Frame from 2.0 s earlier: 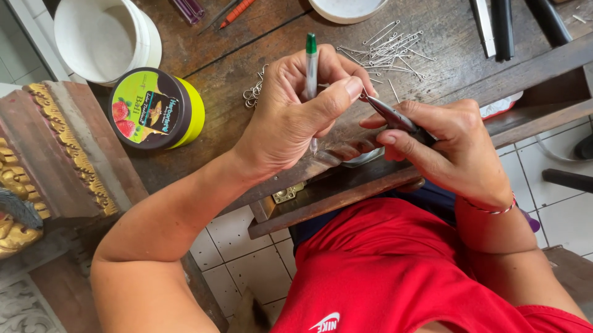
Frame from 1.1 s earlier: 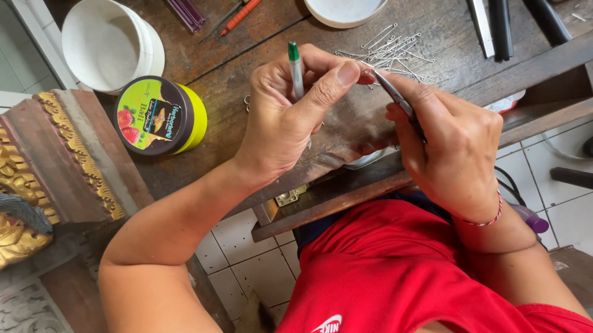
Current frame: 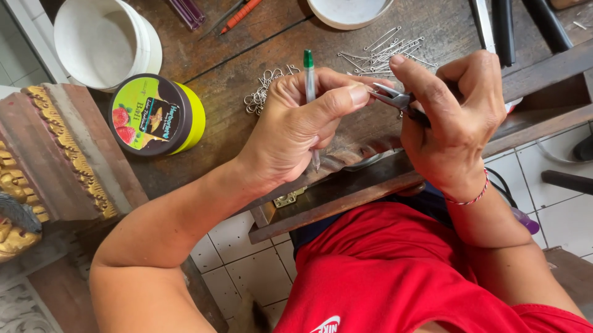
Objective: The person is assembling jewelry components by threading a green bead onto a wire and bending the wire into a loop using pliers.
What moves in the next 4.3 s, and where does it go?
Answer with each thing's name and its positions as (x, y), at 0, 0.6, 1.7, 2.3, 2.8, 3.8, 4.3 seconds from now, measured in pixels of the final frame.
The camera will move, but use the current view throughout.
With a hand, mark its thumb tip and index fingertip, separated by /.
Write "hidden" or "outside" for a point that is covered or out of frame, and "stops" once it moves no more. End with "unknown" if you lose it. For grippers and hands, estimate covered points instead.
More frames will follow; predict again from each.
clear pen with green cap: (310, 97) (314, 95) (307, 92) (308, 105) (316, 96) (338, 122) (325, 123)
needle-nose pliers: (408, 106) (407, 105) (414, 100) (451, 107) (415, 169) (421, 176) (445, 127)
silver wire eye pin: (371, 90) (372, 88) (371, 74) hidden hidden hidden hidden
left hand: (360, 92)/(375, 95) (361, 93)/(373, 94) (365, 81)/(373, 80) (323, 103)/(311, 94) (339, 89)/(333, 74) (375, 121)/(369, 133) (383, 105)/(380, 109)
right hand: (432, 97)/(400, 57) (433, 84)/(395, 59) (408, 86)/(387, 68) (412, 103)/(426, 96) (411, 147)/(408, 134) (393, 134)/(400, 120) (408, 106)/(409, 113)

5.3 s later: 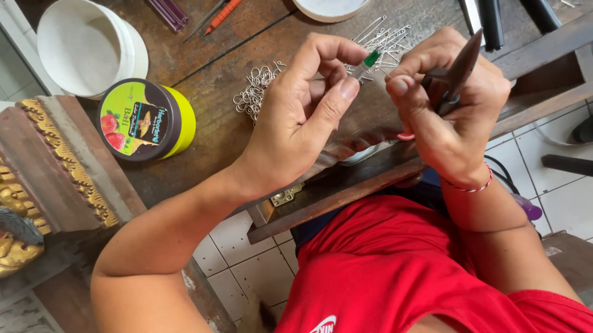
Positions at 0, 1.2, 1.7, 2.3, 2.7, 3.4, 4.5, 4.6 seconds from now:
clear pen with green cap: (352, 78) (310, 98) (320, 107) (318, 96) (306, 83) (351, 73) (326, 107) (324, 112)
needle-nose pliers: (454, 85) (395, 100) (424, 94) (405, 98) (417, 101) (434, 73) (430, 97) (431, 102)
silver wire eye pin: (378, 73) (356, 75) (358, 74) (360, 71) (346, 71) (368, 69) (364, 88) (363, 92)
left hand: (352, 84)/(360, 60) (349, 88)/(332, 103) (367, 105)/(368, 98) (364, 92)/(348, 98) (356, 80)/(353, 80) (345, 81)/(356, 70) (363, 90)/(353, 104) (364, 97)/(350, 108)
right hand: (398, 74)/(397, 86) (387, 93)/(384, 77) (399, 93)/(395, 80) (398, 86)/(390, 73) (353, 102)/(378, 90) (382, 70)/(382, 82) (375, 90)/(381, 100) (375, 96)/(387, 101)

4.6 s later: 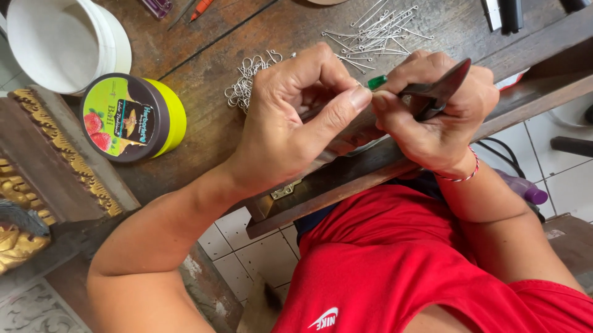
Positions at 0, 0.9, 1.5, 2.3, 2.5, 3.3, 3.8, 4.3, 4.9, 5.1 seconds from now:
clear pen with green cap: (320, 111) (341, 101) (351, 65) (363, 71) (365, 76) (370, 87) (320, 90) (289, 53) (283, 83) (283, 63)
needle-nose pliers: (439, 94) (460, 99) (438, 88) (423, 106) (419, 116) (423, 127) (453, 72) (400, 80) (373, 85) (379, 86)
silver wire eye pin: (363, 86) (381, 97) (363, 70) (364, 76) (366, 82) (375, 91) (375, 82) (344, 43) (338, 53) (343, 50)
left hand: (364, 94)/(348, 106) (384, 112)/(387, 85) (357, 76)/(361, 55) (364, 83)/(369, 64) (365, 83)/(371, 72) (374, 95)/(375, 91) (365, 87)/(362, 90) (325, 43)/(329, 57) (322, 57)/(294, 80) (319, 50)/(324, 66)
right hand: (378, 88)/(391, 93) (397, 92)/(397, 88) (395, 92)/(397, 74) (402, 114)/(416, 103) (396, 135)/(386, 132) (389, 97)/(397, 87) (384, 75)/(389, 86) (381, 70)/(372, 44) (371, 88)/(370, 73) (375, 83)/(374, 65)

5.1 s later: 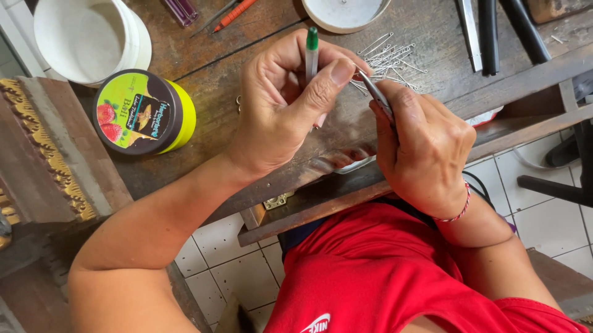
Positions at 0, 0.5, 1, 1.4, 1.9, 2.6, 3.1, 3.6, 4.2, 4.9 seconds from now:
clear pen with green cap: (311, 72) (304, 72) (310, 67) (312, 70) (314, 83) (305, 60) (308, 64) (311, 73) (272, 45) (265, 38)
needle-nose pliers: (384, 105) (378, 99) (403, 110) (399, 113) (401, 115) (386, 94) (402, 93) (395, 93) (373, 96) (387, 90)
silver wire eye pin: (359, 69) (348, 67) (354, 74) (355, 85) (357, 92) (354, 61) (357, 62) (359, 62) hidden hidden
left hand: (346, 64)/(345, 79) (339, 62)/(326, 84) (343, 59)/(357, 80) (348, 67)/(353, 83) (351, 85)/(335, 93) (338, 53)/(337, 71) (347, 61)/(344, 72) (352, 68)/(351, 80) (307, 26)/(264, 74) (295, 22)/(263, 60)
right hand: (381, 102)/(380, 87) (380, 90)/(374, 81) (378, 120)/(368, 113) (377, 127)/(366, 120) (386, 136)/(384, 143) (383, 84)/(375, 55) (400, 78)/(389, 47) (388, 84)/(381, 60) (371, 79)/(357, 56) (383, 81)/(381, 87)

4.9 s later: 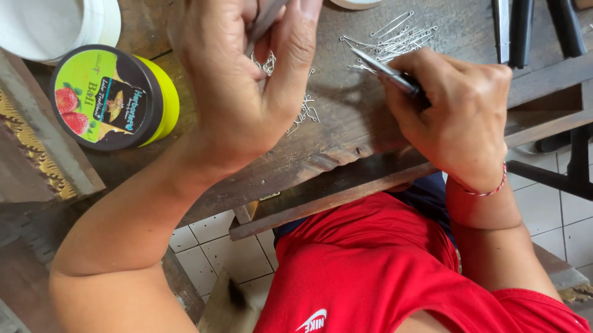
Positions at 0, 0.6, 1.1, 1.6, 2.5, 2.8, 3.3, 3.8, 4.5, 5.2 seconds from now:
clear pen with green cap: (265, 19) (341, 33) (340, 61) (325, 109) (366, 108) (366, 56) (393, 91) (399, 111) (408, 144) (380, 69)
needle-nose pliers: (402, 81) (482, 72) (523, 39) (443, 97) (446, 97) (495, 106) (446, 149) (482, 126) (481, 120) (470, 96)
silver wire eye pin: hidden hidden hidden hidden (384, 89) (405, 81) (402, 92) (400, 115) (403, 147) (389, 79)
left hand: outside/(262, 47) (347, 36)/(363, 2) (350, 55)/(354, 43) (350, 110)/(351, 103) (350, 73)/(360, 90) (376, 70)/(407, 25) (389, 105)/(381, 96) (393, 117)/(375, 121) (407, 144)/(384, 155) (381, 76)/(378, 64)
right hand: (398, 70)/(396, 77) (461, 65)/(481, 75) (471, 38)/(470, 49) (382, 84)/(410, 67) (415, 96)/(402, 100) (429, 79)/(435, 85) (425, 94)/(424, 105) (400, 108)/(412, 112) (405, 142)/(400, 126) (405, 102)/(417, 67)

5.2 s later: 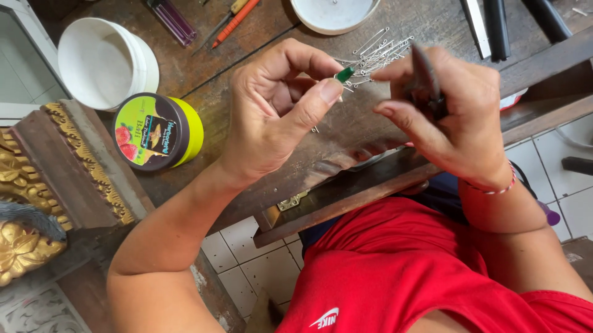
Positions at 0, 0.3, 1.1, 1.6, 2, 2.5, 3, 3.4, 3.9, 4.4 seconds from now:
clear pen with green cap: (337, 80) (338, 81) (342, 85) (340, 88) (349, 102) (314, 114) (273, 84) (274, 87) (276, 95) (276, 86)
needle-nose pliers: (430, 92) (402, 111) (402, 116) (392, 125) (413, 127) (453, 88) (381, 95) (374, 95) (375, 99) (370, 109)
silver wire eye pin: (346, 87) (346, 89) (350, 94) (344, 98) (353, 109) (381, 87) (327, 59) (326, 65) (330, 67) (328, 69)
left hand: (338, 85)/(336, 76) (335, 85)/(338, 80) (338, 90)/(345, 80) (336, 91)/(336, 91) (347, 102)/(343, 106) (357, 110)/(356, 81) (312, 68)/(314, 79) (315, 74)/(311, 93) (315, 75)/(312, 95) (309, 69)/(316, 86)
right hand: (374, 104)/(381, 74) (375, 115)/(361, 92) (377, 124)/(365, 109) (371, 136)/(363, 113) (356, 116)/(369, 105) (386, 81)/(391, 92) (365, 89)/(363, 72) (367, 89)/(357, 71) (367, 98)/(366, 80) (350, 120)/(339, 108)

